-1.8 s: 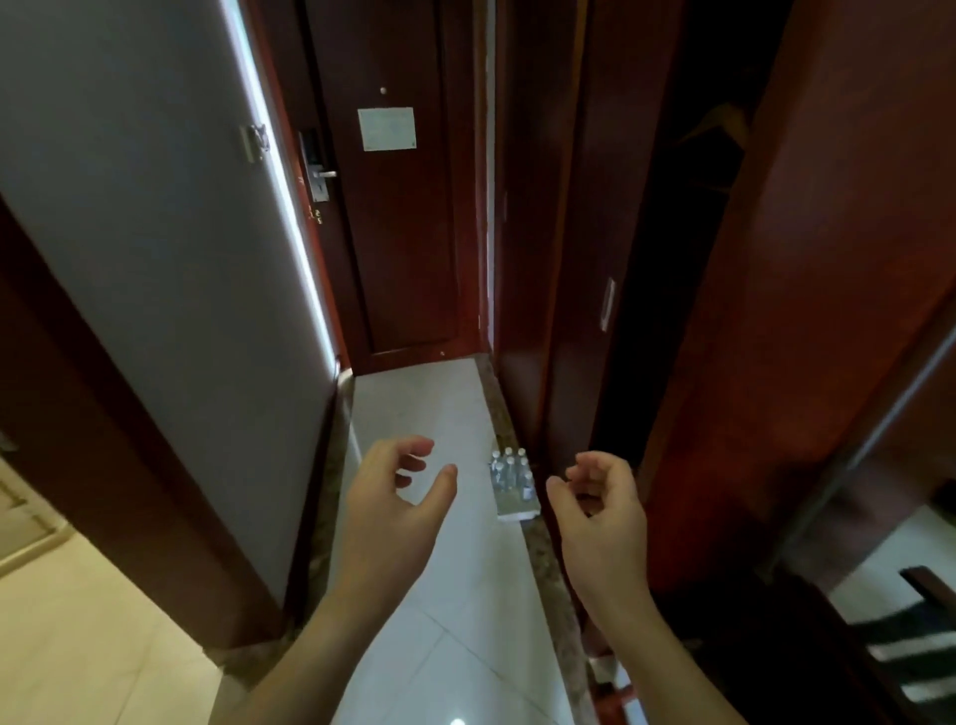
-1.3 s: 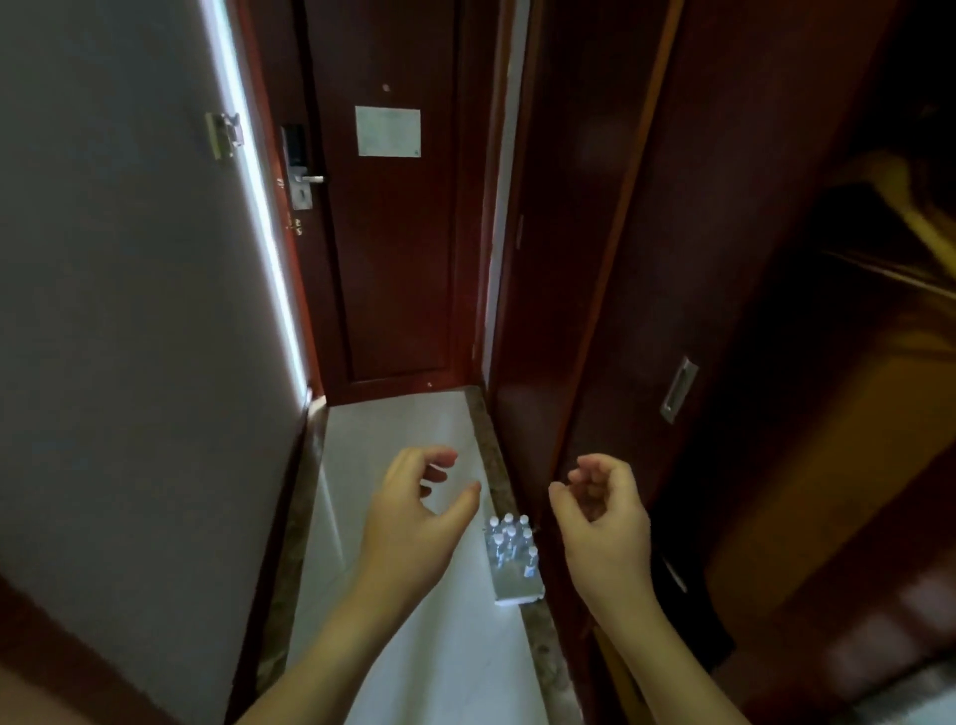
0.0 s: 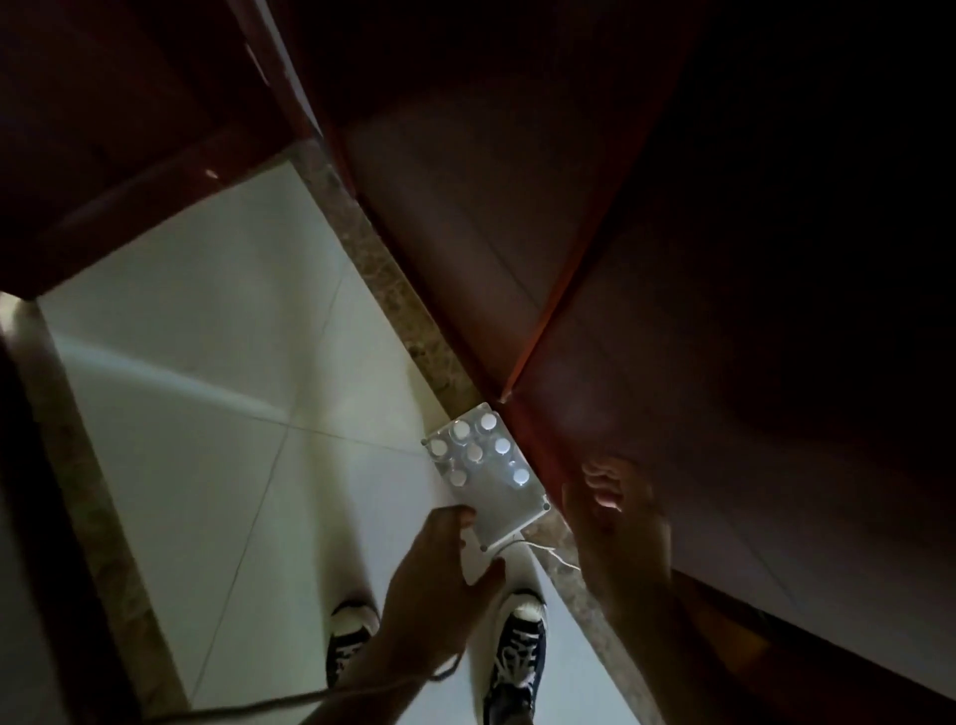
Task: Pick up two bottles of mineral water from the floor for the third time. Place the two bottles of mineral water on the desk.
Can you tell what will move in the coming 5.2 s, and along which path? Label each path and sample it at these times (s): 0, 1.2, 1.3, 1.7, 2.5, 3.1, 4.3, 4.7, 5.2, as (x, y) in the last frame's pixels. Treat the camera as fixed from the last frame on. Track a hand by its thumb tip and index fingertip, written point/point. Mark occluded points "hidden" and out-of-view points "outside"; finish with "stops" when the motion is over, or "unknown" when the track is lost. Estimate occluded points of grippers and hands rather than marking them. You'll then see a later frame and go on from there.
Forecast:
clear water bottle with white cap: (459, 478) (440, 449) (426, 406) hidden hidden hidden hidden hidden hidden
clear water bottle with white cap: (518, 478) (521, 450) (533, 402) hidden hidden hidden hidden hidden hidden
left hand: (510, 556)/(478, 506) (465, 470)/(443, 429) (463, 441)/(434, 383) unknown
right hand: (565, 486)/(583, 463) (483, 468)/(510, 436) (483, 431)/(508, 400) unknown

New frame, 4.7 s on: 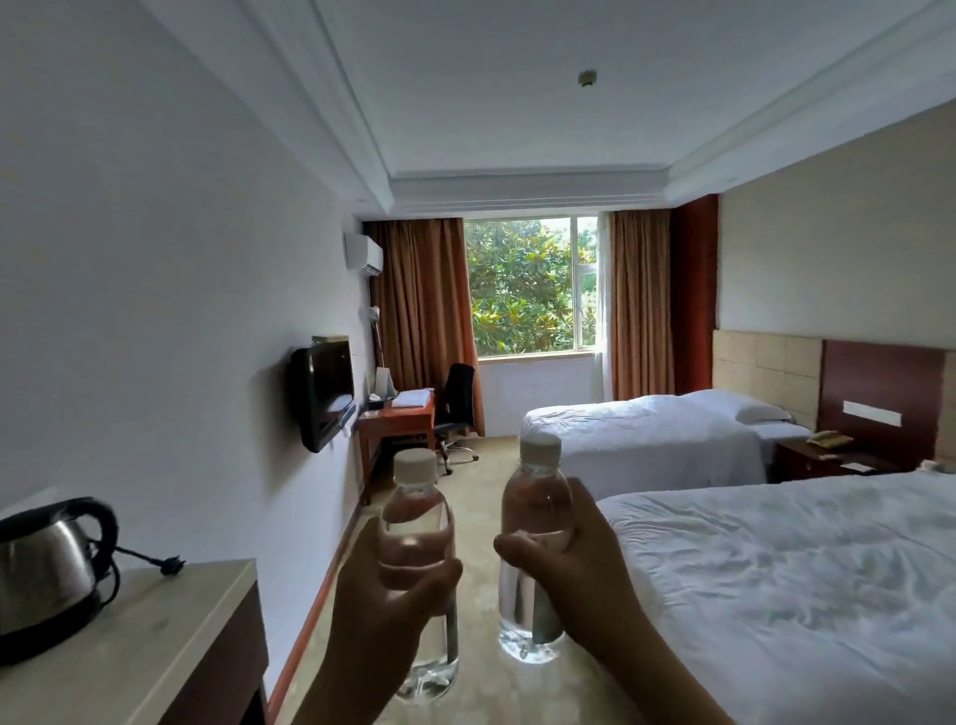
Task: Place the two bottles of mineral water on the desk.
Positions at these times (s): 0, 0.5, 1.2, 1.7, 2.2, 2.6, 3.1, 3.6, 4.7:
clear water bottle with white cap: (418, 577) (409, 436) (458, 375) (455, 360) (447, 346) (455, 344) (446, 343) (440, 342) (407, 375)
clear water bottle with white cap: (535, 549) (472, 431) (488, 374) (480, 359) (466, 345) (472, 343) (461, 341) (451, 341) (411, 376)
left hand: (464, 574)/(435, 505) (431, 428)/(416, 408) (467, 372)/(459, 363) (463, 359)/(454, 352) (452, 347)/(449, 339) (461, 342)/(456, 339) (452, 343)/(446, 339) (444, 342)/(440, 340) (411, 378)/(404, 375)
right hand: (498, 544)/(524, 502) (452, 428)/(469, 413) (477, 371)/(485, 365) (473, 357)/(477, 353) (460, 345)/(465, 341) (468, 342)/(471, 340) (457, 340)/(459, 337) (448, 342)/(449, 339) (411, 378)/(409, 375)

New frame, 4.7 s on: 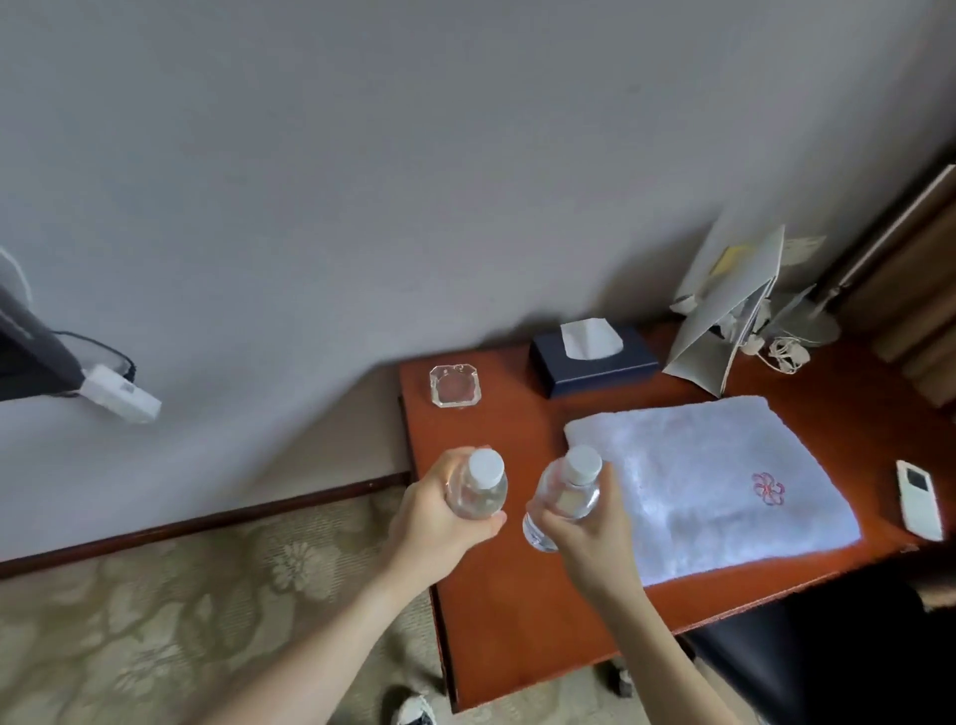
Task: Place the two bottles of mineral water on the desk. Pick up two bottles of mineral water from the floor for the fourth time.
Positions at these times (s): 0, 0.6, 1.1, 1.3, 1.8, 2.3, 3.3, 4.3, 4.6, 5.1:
clear water bottle with white cap: (476, 487) (489, 481) (487, 483) (477, 465) (462, 425) (456, 421) (455, 414) hidden hidden hidden
clear water bottle with white cap: (563, 498) (530, 479) (528, 484) (520, 456) (500, 424) (492, 415) (489, 407) hidden hidden hidden
left hand: (509, 522)/(490, 456) (501, 504)/(495, 456) (499, 506)/(481, 472) (485, 494)/(471, 453) (475, 451)/(455, 419) (469, 443)/(444, 432) (470, 446)/(424, 421) unknown
right hand: (534, 512)/(561, 478) (505, 495)/(528, 464) (507, 509)/(516, 478) (501, 484)/(510, 450) (484, 456)/(492, 423) (473, 441)/(493, 418) (477, 442)/(502, 406) unknown

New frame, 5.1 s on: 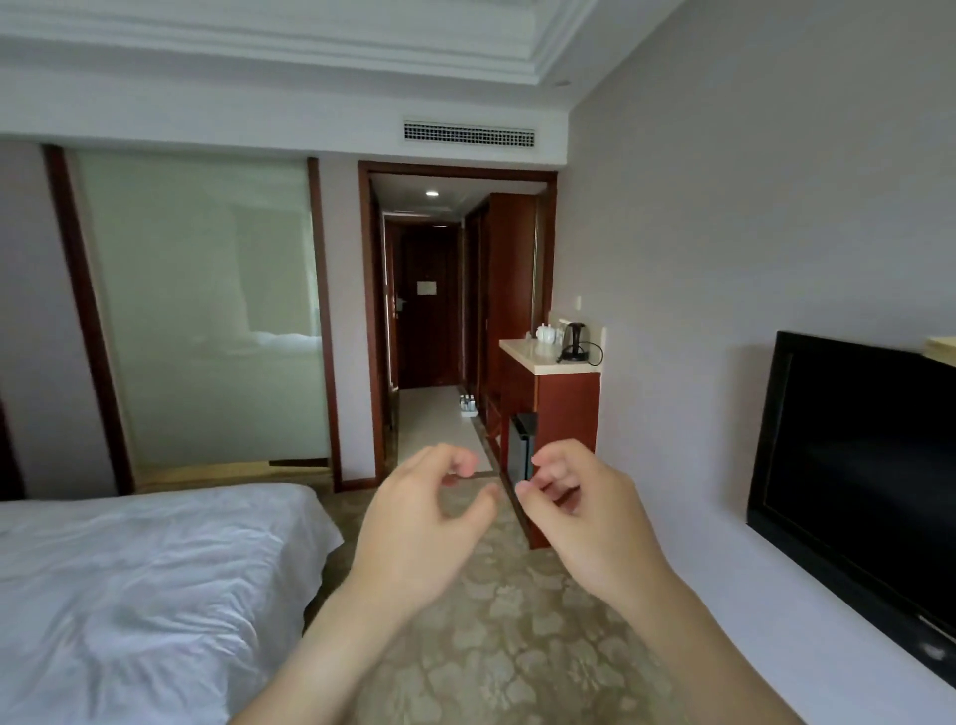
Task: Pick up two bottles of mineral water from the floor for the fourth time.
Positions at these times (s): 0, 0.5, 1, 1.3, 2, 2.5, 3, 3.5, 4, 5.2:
left hand: (493, 490)/(479, 477) (479, 369)/(472, 357) (434, 330)/(431, 329) (442, 327)/(441, 325) (451, 311)/(450, 308) (441, 304)/(439, 302) (445, 302)/(443, 300) (432, 300)/(431, 299) (436, 298)/(436, 296) (450, 313)/(450, 312)
right hand: (518, 487)/(526, 468) (491, 367)/(496, 361) (451, 330)/(455, 325) (458, 326)/(462, 321) (465, 310)/(468, 306) (452, 303)/(456, 299) (452, 302)/(455, 299) (438, 299)/(440, 297) (442, 296)/(444, 295) (455, 313)/(457, 312)

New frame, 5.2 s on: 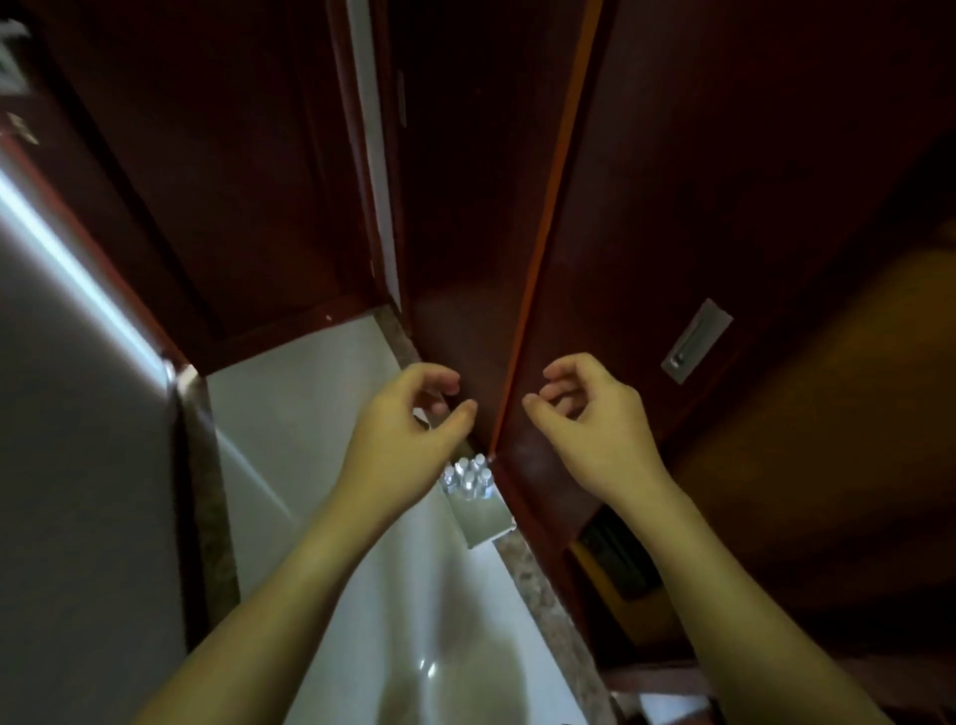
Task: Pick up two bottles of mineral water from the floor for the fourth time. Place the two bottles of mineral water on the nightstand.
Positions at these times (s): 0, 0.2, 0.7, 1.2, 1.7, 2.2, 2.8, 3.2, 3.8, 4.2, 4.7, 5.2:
clear water bottle with white cap: hidden hidden (469, 472) (469, 472) (471, 489) (460, 421) (441, 88) outside outside hidden hidden hidden
clear water bottle with white cap: hidden hidden (485, 468) (485, 468) (485, 481) (482, 405) (494, 88) outside hidden hidden hidden hidden
left hand: (468, 403)/(463, 385) (478, 383)/(475, 369) (468, 411)/(463, 405) (471, 474)/(462, 459) (476, 493)/(469, 479) (469, 431)/(461, 412) (470, 91)/(458, 45) outside outside unknown
right hand: (525, 398)/(541, 377) (516, 378)/(527, 363) (499, 406)/(504, 397) (486, 472)/(496, 464) (475, 487)/(482, 477) (471, 413)/(479, 408) (472, 104)/(492, 55) outside unknown

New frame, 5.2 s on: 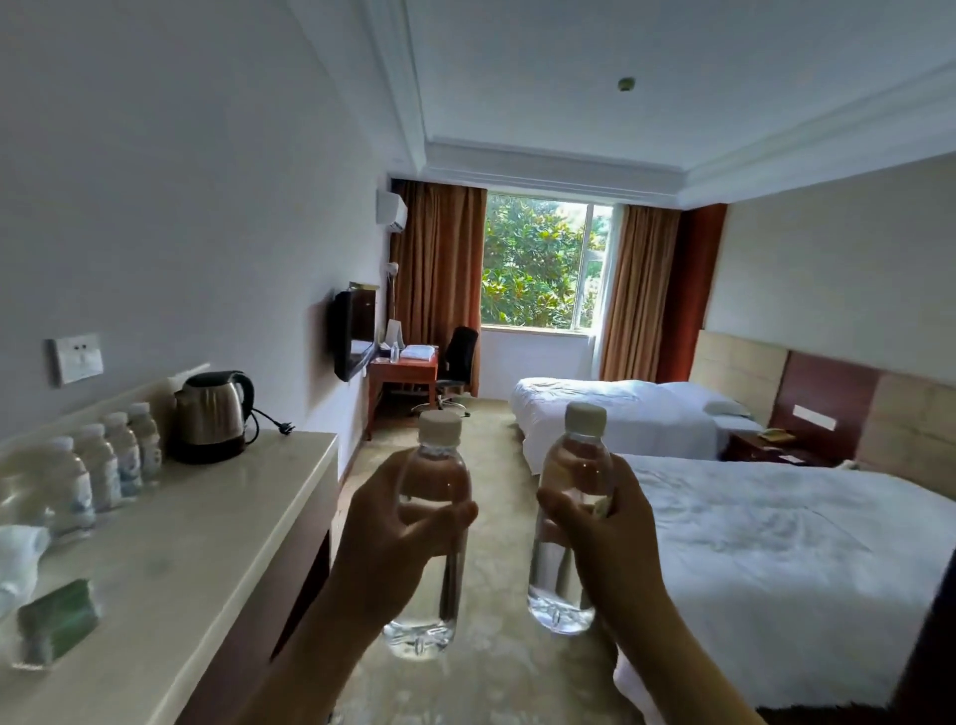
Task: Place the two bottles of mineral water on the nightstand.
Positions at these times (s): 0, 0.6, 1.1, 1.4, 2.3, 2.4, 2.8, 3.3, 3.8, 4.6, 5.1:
clear water bottle with white cap: (429, 535) (509, 386) (488, 350) (490, 332) (477, 313) (473, 311) (472, 303) (500, 301) (547, 307) (626, 318) (668, 324)
clear water bottle with white cap: (572, 520) (569, 393) (534, 355) (527, 337) (503, 315) (498, 314) (494, 304) (517, 303) (564, 310) (644, 325) (687, 332)
left hand: (471, 508)/(454, 469) (530, 374)/(516, 367) (501, 345)/(497, 338) (501, 326)/(497, 322) (483, 309)/(481, 307) (479, 308)/(476, 305) (478, 300)/(476, 299) (505, 299)/(504, 298) (553, 305)/(555, 304) (632, 318)/(633, 314) (673, 324)/(674, 320)
right hand: (539, 492)/(561, 450) (551, 382)/(567, 369) (524, 348)/(534, 341) (520, 334)/(528, 326) (497, 314)/(502, 309) (492, 313)/(497, 308) (490, 302)/(495, 301) (514, 301)/(520, 299) (561, 307)/(568, 305) (642, 320)/(646, 318) (683, 327)/(691, 326)

